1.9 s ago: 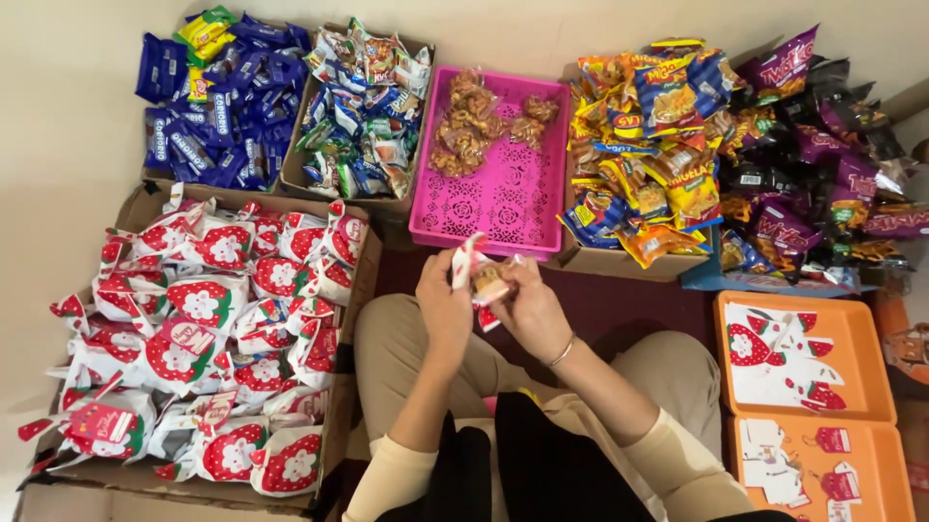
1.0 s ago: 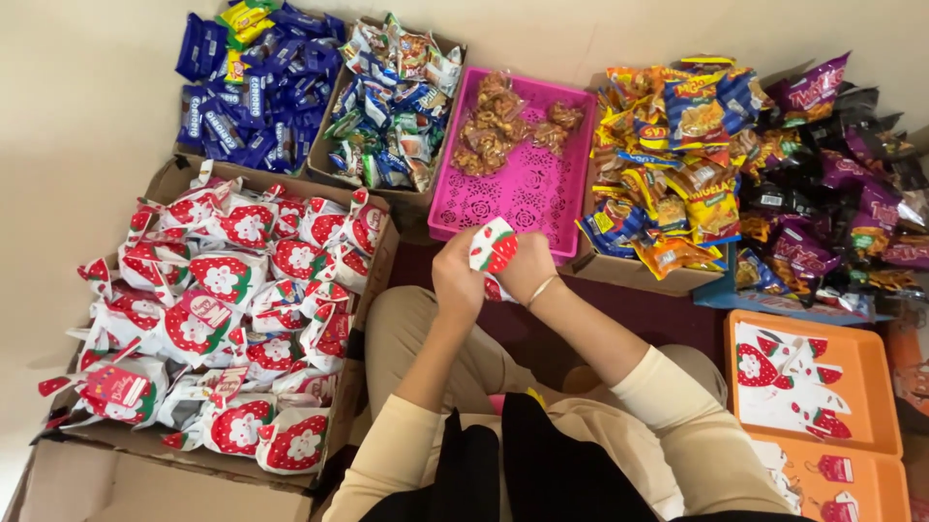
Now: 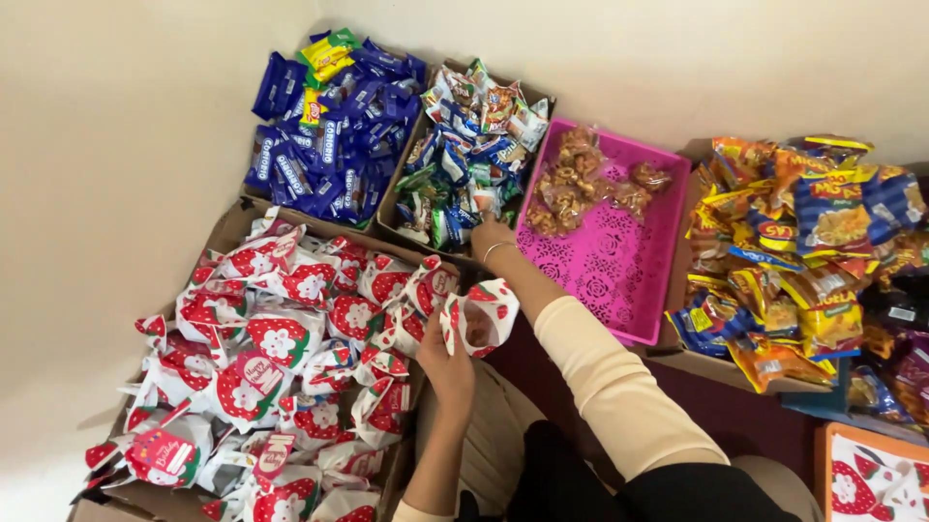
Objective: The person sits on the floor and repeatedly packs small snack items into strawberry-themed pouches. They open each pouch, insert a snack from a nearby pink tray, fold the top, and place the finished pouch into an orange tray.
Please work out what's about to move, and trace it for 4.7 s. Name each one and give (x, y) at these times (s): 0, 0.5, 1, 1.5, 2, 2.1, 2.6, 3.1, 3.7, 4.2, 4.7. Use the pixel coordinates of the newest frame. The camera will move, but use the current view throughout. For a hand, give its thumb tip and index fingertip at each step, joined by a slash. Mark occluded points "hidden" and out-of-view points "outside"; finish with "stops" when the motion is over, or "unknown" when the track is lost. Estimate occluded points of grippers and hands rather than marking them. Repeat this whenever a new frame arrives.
strawberry-print pouch: (479, 319) (499, 324) (554, 384) (565, 425) (520, 386) (484, 367) (367, 329) (364, 320) (400, 290) (524, 352) (669, 419)
small white and green snack packet: hidden (533, 231) (582, 367) hidden hidden hidden hidden hidden hidden hidden hidden
blue cookie packet: hidden hidden hidden hidden hidden hidden hidden hidden (469, 166) (544, 329) hidden
left hand: (454, 319)/(455, 303) (469, 319)/(472, 306) (529, 363)/(541, 353) (594, 421)/(601, 413) (511, 389)/(517, 364) (470, 370)/(478, 354) (330, 329)/(342, 322) (342, 317)/(339, 293) (367, 286)/(385, 285) (503, 325)/(519, 324) (692, 415)/(703, 405)
right hand: (480, 231)/(482, 223) (542, 237)/(555, 203) (590, 380)/(605, 359) (579, 402)/(577, 408) (523, 360)/(531, 379) (501, 361)/(512, 365) (387, 205)/(368, 189) (361, 192)/(351, 191) (455, 183)/(458, 166) (549, 337)/(551, 312) (704, 402)/(688, 396)

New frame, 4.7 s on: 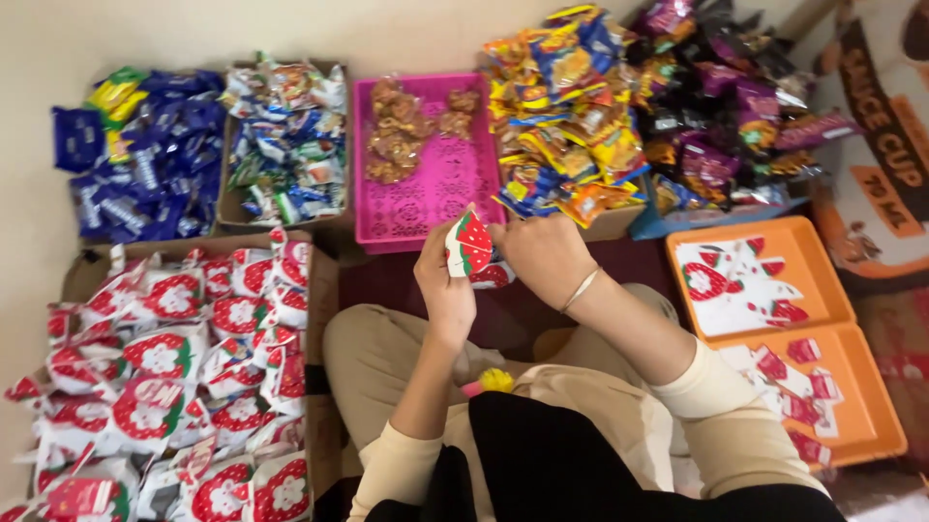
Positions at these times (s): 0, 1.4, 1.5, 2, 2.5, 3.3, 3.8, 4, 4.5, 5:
strawberry-print pouch: (478, 255) (525, 277) (521, 279) (523, 296) (548, 273) (542, 308) (546, 308) (546, 307) (548, 300) (587, 304)
blue cookie packet: hidden (526, 270) (518, 274) (516, 295) (546, 282) hidden hidden hidden hidden hidden
left hand: (462, 231)/(474, 223) (510, 264)/(510, 237) (505, 257)/(512, 246) (484, 240)/(506, 254) (508, 247)/(521, 239) (564, 292)/(551, 286) (558, 296)/(546, 295) (563, 299)/(545, 300) (564, 289)/(540, 294) (565, 276)/(577, 289)
right hand: (515, 237)/(505, 239) (572, 244)/(561, 238) (572, 241)/(559, 244) (589, 336)/(553, 246) (589, 256)/(580, 240) (596, 291)/(606, 245) (597, 284)/(590, 268) (592, 274)/(588, 276) (595, 286)/(600, 231) (613, 287)/(620, 278)

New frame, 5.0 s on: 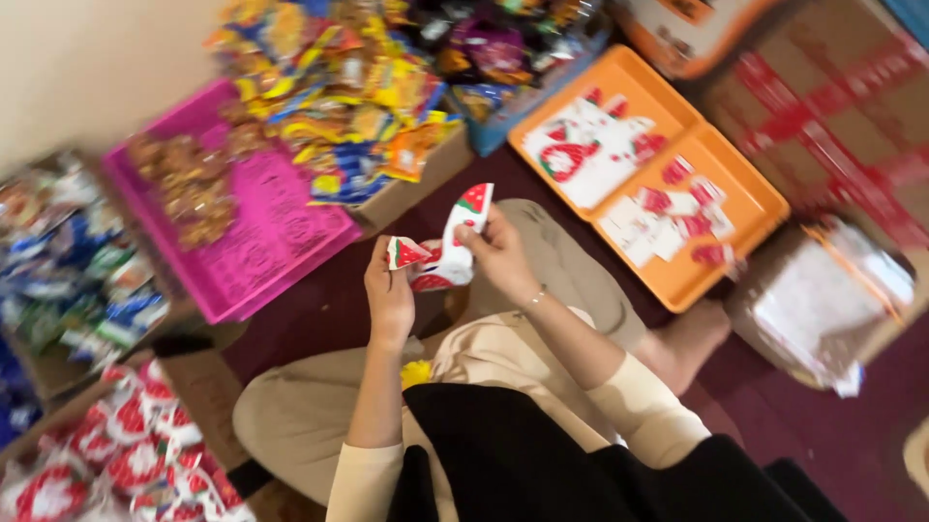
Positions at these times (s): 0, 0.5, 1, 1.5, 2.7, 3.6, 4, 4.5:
strawberry-print pouch: (440, 261) (525, 261) (536, 254) (520, 238) (414, 286) (419, 297) (396, 277) (399, 259)
red gift tag: hidden (662, 194) (653, 199) (675, 181) (428, 258) (393, 263) (401, 272) (407, 279)
left hand: (402, 248)/(422, 252) (538, 232)/(539, 224) (536, 235)/(541, 228) (522, 230)/(525, 221) (418, 270)/(423, 257) (433, 267)/(423, 263) (381, 240)/(383, 261) (394, 242)/(396, 264)
right hand: (455, 230)/(459, 216) (620, 209)/(620, 205) (649, 210)/(653, 212) (687, 177)/(681, 170) (435, 260)/(437, 227) (413, 216)/(437, 218) (423, 250)/(421, 242) (424, 294)/(428, 256)

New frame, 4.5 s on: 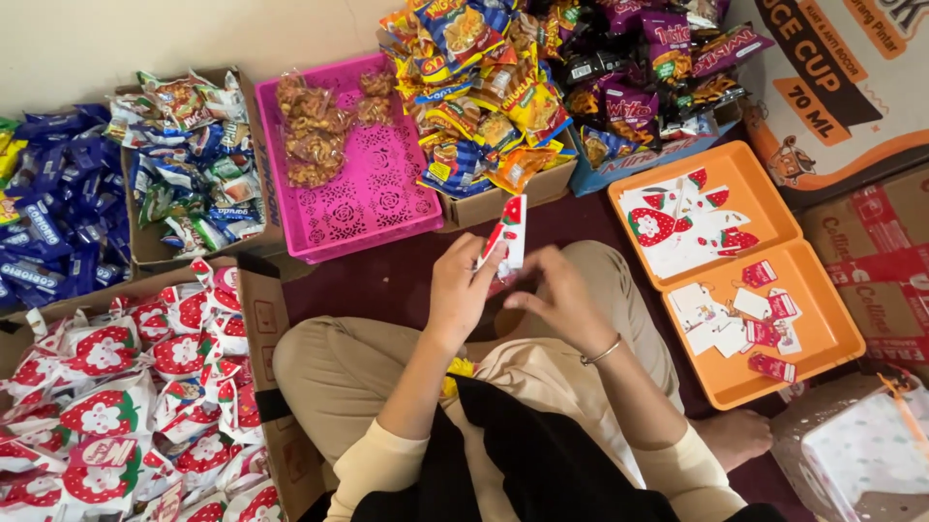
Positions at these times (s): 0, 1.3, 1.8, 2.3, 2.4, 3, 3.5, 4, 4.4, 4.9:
strawberry-print pouch: (501, 261) (474, 292) (464, 298) (453, 317) (452, 325) (419, 307) (356, 329) outside outside hidden
red gift tag: (502, 281) (490, 319) (481, 318) (484, 337) (486, 340) (441, 337) (339, 349) outside outside hidden
left hand: (505, 244)/(495, 265) (478, 286)/(453, 289) (468, 293)/(446, 309) (435, 273)/(427, 280) (438, 273)/(433, 279) (373, 271)/(374, 272) (379, 340)/(342, 305) outside/(59, 520) (132, 520)/outside (261, 317)/(241, 316)
right hand: (504, 301)/(520, 269) (493, 239)/(485, 242) (457, 259)/(463, 262) (451, 309)/(433, 281) (447, 304)/(428, 293) (460, 303)/(454, 309) (342, 311)/(336, 313) (410, 269)/(403, 265) (418, 270)/(411, 266) (520, 260)/(513, 254)

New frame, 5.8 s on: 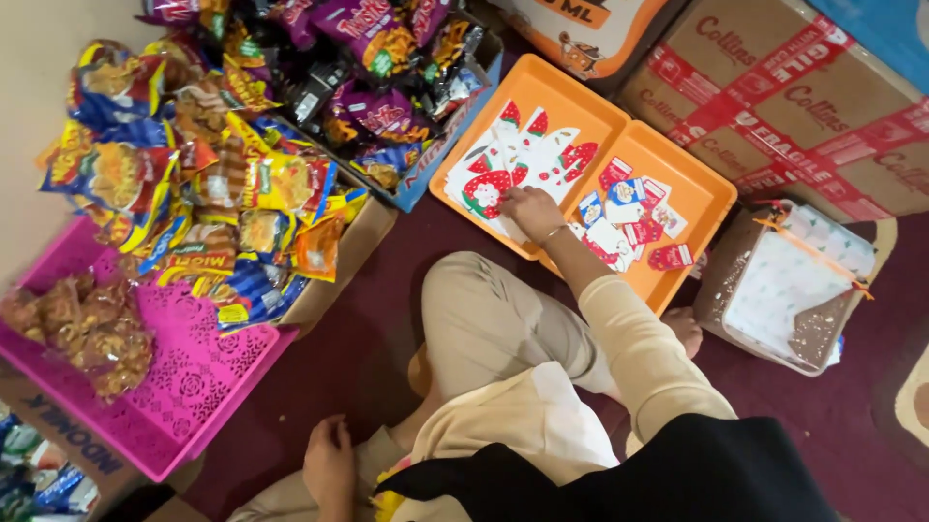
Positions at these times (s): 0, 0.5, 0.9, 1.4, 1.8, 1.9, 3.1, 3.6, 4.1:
strawberry-print pouch: (493, 188) (502, 186) (517, 187) (530, 177) (554, 161) (569, 154) (428, 303) (343, 394) (288, 512)
strawberry-print pouch: hidden hidden (481, 192) (486, 189) (494, 195) (493, 196) (510, 199) stops
left hand: (340, 427)/(342, 419) (368, 372)/(369, 363) (493, 220)/(486, 209) (516, 198)/(513, 199) (508, 199)/(503, 201) (505, 199)/(499, 201) (459, 296)/(443, 297) (327, 405)/(376, 412) outside
right hand: (512, 213)/(499, 208) (518, 195)/(510, 199) (529, 201)/(529, 197) (545, 191)/(544, 188) (586, 165)/(584, 163) (607, 152)/(604, 154) (429, 258)/(448, 254) (361, 401)/(358, 381) (301, 474)/(326, 457)

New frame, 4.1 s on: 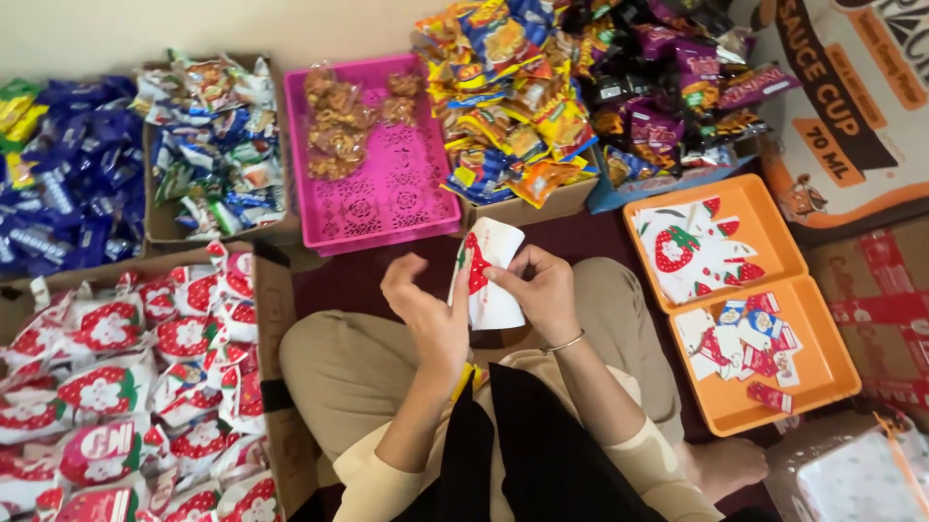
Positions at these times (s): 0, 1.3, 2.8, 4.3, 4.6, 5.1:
strawberry-print pouch: (489, 276) (454, 289) (420, 272) (333, 176) (330, 172) (342, 170)
clear bag of golden snacks: (404, 84) (404, 84) (404, 84) (404, 84) (402, 89) (376, 133)
left hand: (463, 269)/(418, 259) (445, 276)/(406, 247) (409, 273)/(406, 255) (336, 201)/(330, 173) (323, 191)/(326, 182) (335, 189)/(334, 173)
right hand: (487, 271)/(507, 275) (462, 284)/(457, 291) (438, 272)/(425, 264) (408, 119)/(406, 99) (411, 113)/(409, 87) (376, 113)/(393, 110)

